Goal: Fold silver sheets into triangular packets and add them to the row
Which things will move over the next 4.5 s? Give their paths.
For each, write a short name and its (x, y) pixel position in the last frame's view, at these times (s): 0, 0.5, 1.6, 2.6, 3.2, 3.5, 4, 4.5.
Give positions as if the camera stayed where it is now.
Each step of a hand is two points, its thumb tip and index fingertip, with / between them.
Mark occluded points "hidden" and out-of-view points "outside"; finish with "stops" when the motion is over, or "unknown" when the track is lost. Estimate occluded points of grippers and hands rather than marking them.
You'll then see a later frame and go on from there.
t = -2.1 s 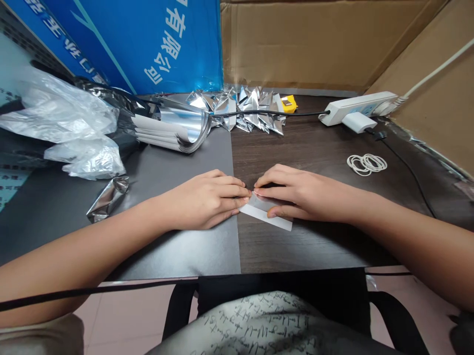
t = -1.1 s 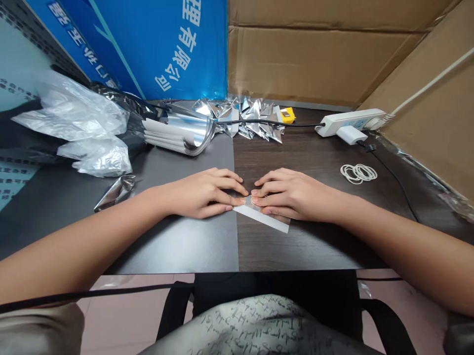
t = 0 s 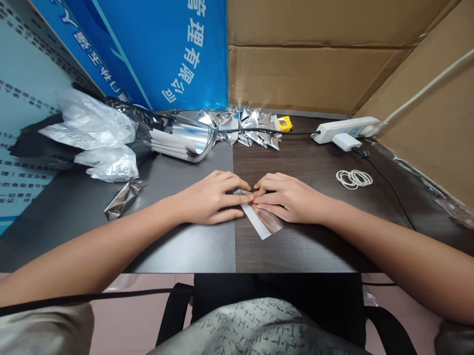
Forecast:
silver foil sheet: (262, 219) (267, 233) (252, 211) (246, 207) stops
left hand: (243, 216)/(254, 201) (256, 291)/(254, 254) (244, 224)/(246, 224) (240, 213)/(232, 212) (238, 209)/(227, 212) (239, 207)/(227, 211) (239, 206)/(227, 212) (238, 207)/(224, 214)
right hand: (258, 207)/(251, 205) (267, 224)/(267, 222) (256, 234)/(256, 227) (246, 217)/(258, 222) (247, 212)/(257, 220) (247, 211)/(258, 220) (248, 211)/(259, 219) (249, 211)/(253, 214)

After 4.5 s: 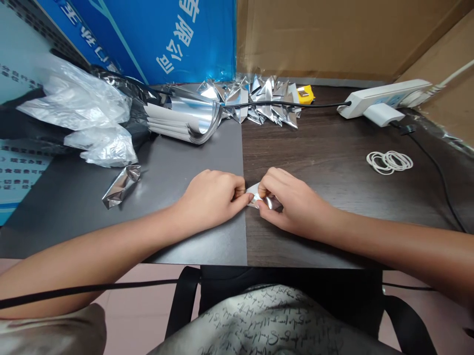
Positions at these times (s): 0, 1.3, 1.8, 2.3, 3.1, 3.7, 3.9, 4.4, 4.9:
silver foil sheet: (255, 195) (264, 200) (266, 194) (266, 192) (265, 193) (265, 188) (264, 188) (260, 187) (257, 190)
left hand: (247, 195)/(232, 202) (256, 209)/(248, 208) (256, 210)/(255, 208) (256, 210)/(253, 208) (251, 212)/(249, 209) (248, 213)/(246, 211) (247, 215)/(247, 210) (245, 207)/(233, 212) (248, 217)/(256, 213)
right hand: (261, 199)/(266, 203) (275, 197)/(266, 202) (283, 203)/(272, 219) (288, 201)/(271, 218) (285, 204)/(263, 217) (280, 207)/(257, 210) (278, 207)/(258, 210) (280, 204)/(260, 210) (273, 206)/(267, 206)

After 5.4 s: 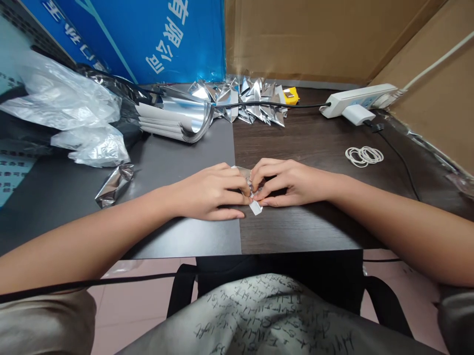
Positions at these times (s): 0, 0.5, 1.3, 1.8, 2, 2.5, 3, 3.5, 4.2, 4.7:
silver foil sheet: (251, 191) (252, 195) (254, 200) (255, 200) (255, 198) (256, 197) (255, 199) stops
left hand: (244, 215)/(248, 207) (264, 269)/(245, 254) (256, 221)/(253, 223) (254, 219)/(251, 222) (253, 221)/(250, 223) (254, 221)/(251, 223) (250, 220)/(247, 223) (251, 219)/(249, 222) (250, 220)/(248, 221) (246, 215)/(243, 216)
right hand: (262, 206)/(256, 205) (270, 251)/(269, 248) (270, 224)/(261, 226) (269, 226)/(258, 228) (271, 231)/(260, 230) (271, 232)/(261, 230) (272, 235)/(261, 231) (272, 236)/(260, 232) (271, 235)/(260, 232) (270, 236)/(257, 228)

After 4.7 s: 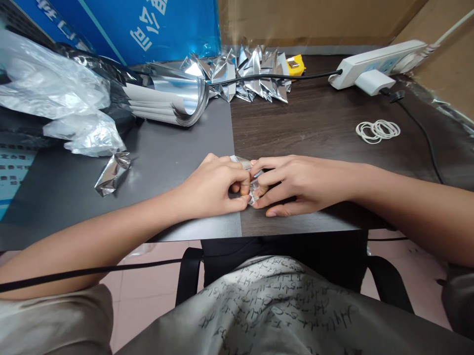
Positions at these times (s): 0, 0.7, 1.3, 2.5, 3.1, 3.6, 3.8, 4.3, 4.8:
silver foil sheet: (253, 184) (253, 174) (253, 175) (254, 176) (254, 176) (255, 177) (254, 193) (260, 200) (251, 191)
left hand: (245, 199)/(242, 200) (234, 157)/(241, 159) (234, 181)/(242, 187) (246, 185)/(244, 187) (246, 185)/(241, 187) (247, 187)/(251, 187) (248, 198)/(255, 198) (254, 211)/(252, 207) (250, 200)/(254, 193)
right hand: (269, 218)/(256, 212) (282, 206)/(275, 196) (273, 174)/(263, 158) (270, 163)/(259, 156) (270, 166)/(259, 154) (273, 222)/(255, 192) (272, 245)/(257, 208) (261, 223)/(281, 221) (259, 210)/(259, 210)

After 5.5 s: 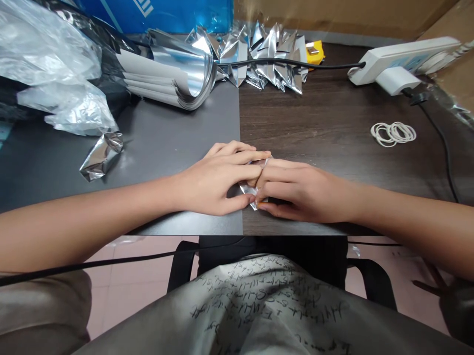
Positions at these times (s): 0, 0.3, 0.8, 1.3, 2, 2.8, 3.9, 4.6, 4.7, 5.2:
silver foil sheet: (253, 189) (253, 190) (255, 188) (259, 183) (262, 179) (271, 214) (268, 212) (267, 210) stops
left hand: (251, 196)/(259, 189) (251, 197)/(253, 189) (257, 204)/(255, 191) (251, 206)/(249, 192) (243, 195)/(239, 199) (248, 239)/(246, 242) (244, 225)/(238, 228) (243, 220)/(234, 228) (242, 218)/(232, 227) (240, 216)/(234, 223)
right hand: (261, 206)/(258, 204) (265, 208)/(265, 209) (273, 213)/(272, 213) (289, 171)/(278, 171) (302, 190)/(284, 183) (311, 237)/(297, 221) (297, 216)/(302, 220) (297, 212)/(303, 213) (298, 211)/(302, 211) (291, 209)/(301, 218)

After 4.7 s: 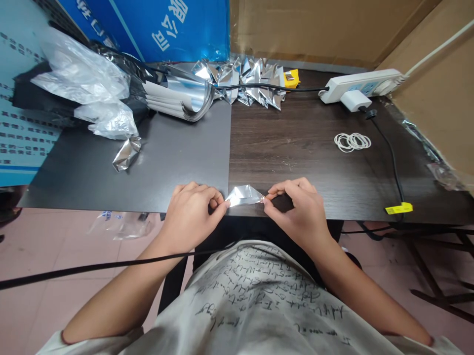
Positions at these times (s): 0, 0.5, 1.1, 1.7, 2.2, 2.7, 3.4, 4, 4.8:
silver foil sheet: (244, 196) (243, 195) (253, 168) (263, 90) (249, 81) (254, 88) hidden hidden hidden
left hand: (226, 202)/(219, 208) (224, 200)/(220, 205) (228, 173)/(228, 165) (261, 103)/(240, 112) (259, 90)/(249, 77) (253, 95)/(249, 98) (248, 94)/(248, 96) (248, 95)/(249, 96) (250, 97)/(249, 97)
right hand: (268, 198)/(270, 197) (262, 196)/(271, 203) (276, 173)/(276, 168) (271, 92)/(275, 108) (256, 77)/(259, 77) (258, 87)/(252, 83) (257, 83)/(254, 86) (254, 86)/(251, 85) (253, 89)/(251, 88)

